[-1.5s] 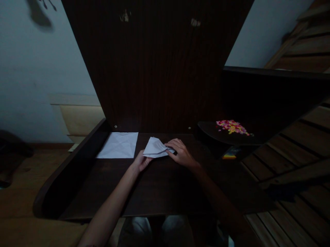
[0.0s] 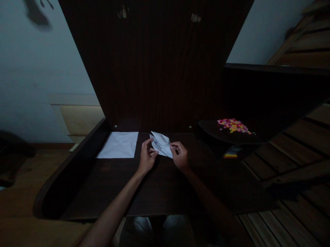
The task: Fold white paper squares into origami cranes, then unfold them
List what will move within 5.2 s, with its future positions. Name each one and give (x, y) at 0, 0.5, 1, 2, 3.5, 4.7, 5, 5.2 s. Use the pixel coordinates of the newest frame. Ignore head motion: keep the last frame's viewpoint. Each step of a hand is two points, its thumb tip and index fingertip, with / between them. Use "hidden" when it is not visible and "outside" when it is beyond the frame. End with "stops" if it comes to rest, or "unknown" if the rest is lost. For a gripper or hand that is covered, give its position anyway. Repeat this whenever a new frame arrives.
creased white origami paper square: (161, 145) (161, 144) (162, 145) (162, 147) (165, 152) (164, 154) stops
left hand: (158, 151)/(153, 140) (158, 152)/(156, 148) (157, 152)/(157, 151) (162, 164)/(167, 158) (168, 164)/(163, 163) (167, 165)/(161, 151) (166, 165)/(162, 152) (164, 164)/(163, 153)
right hand: (172, 147)/(169, 146) (169, 150)/(166, 145) (172, 147)/(167, 146) (167, 156)/(162, 154) (181, 153)/(180, 151) (163, 153)/(161, 145) unknown

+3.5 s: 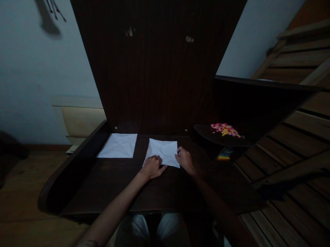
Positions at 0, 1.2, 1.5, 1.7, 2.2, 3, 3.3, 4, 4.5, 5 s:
creased white origami paper square: (162, 152) (162, 155) (162, 156) (162, 156) (162, 156) (163, 155) (161, 156) (124, 129) (118, 142) (121, 145)
left hand: (165, 164)/(161, 163) (164, 165)/(158, 152) (163, 165)/(159, 153) (161, 164)/(160, 154) (166, 169)/(160, 154) (160, 154)/(151, 147) (150, 149)/(143, 143) (111, 133)/(111, 129) (110, 158)/(116, 155) (120, 147)/(119, 142)
right hand: (177, 154)/(176, 152) (160, 154)/(158, 147) unknown

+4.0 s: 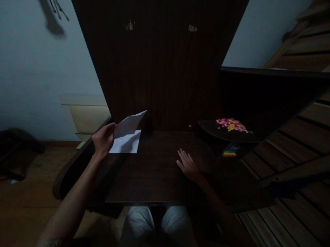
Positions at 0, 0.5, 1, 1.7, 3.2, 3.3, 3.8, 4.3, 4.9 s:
creased white origami paper square: (128, 126) (122, 138) (125, 141) stops
left hand: (115, 129)/(115, 125) (115, 153)/(121, 150) (125, 142)/(124, 138) (136, 141)/(132, 134) (136, 137)/(133, 132) (136, 137)/(133, 133) (136, 137)/(136, 132) (139, 140)/(137, 133) (135, 136)/(129, 132)

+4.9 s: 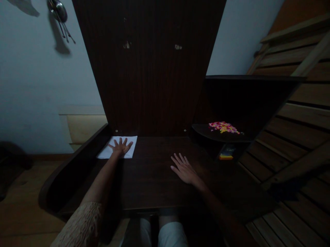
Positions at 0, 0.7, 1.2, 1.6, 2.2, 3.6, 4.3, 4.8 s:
left hand: (132, 142)/(125, 139) (132, 138)/(130, 132) (154, 162)/(156, 153) (153, 164)/(155, 153) unknown
right hand: (171, 167)/(171, 157) (170, 163)/(169, 152) (162, 161)/(160, 151) (162, 164)/(161, 154) stops

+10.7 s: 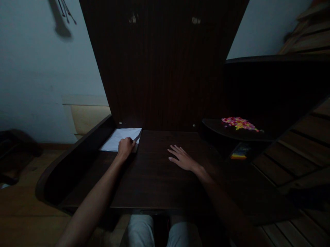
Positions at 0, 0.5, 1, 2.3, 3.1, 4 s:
creased white origami paper square: (123, 139) (123, 138) (133, 130) (167, 151) (165, 147) (165, 148)
left hand: (134, 141)/(132, 144) (132, 141)/(132, 142) (142, 135)/(143, 137) (155, 148)/(152, 143) (153, 145)/(150, 144) (156, 152)/(154, 144)
right hand: (169, 159)/(167, 150) (169, 159)/(167, 150) (170, 150)/(168, 145) (178, 149)/(178, 145) stops

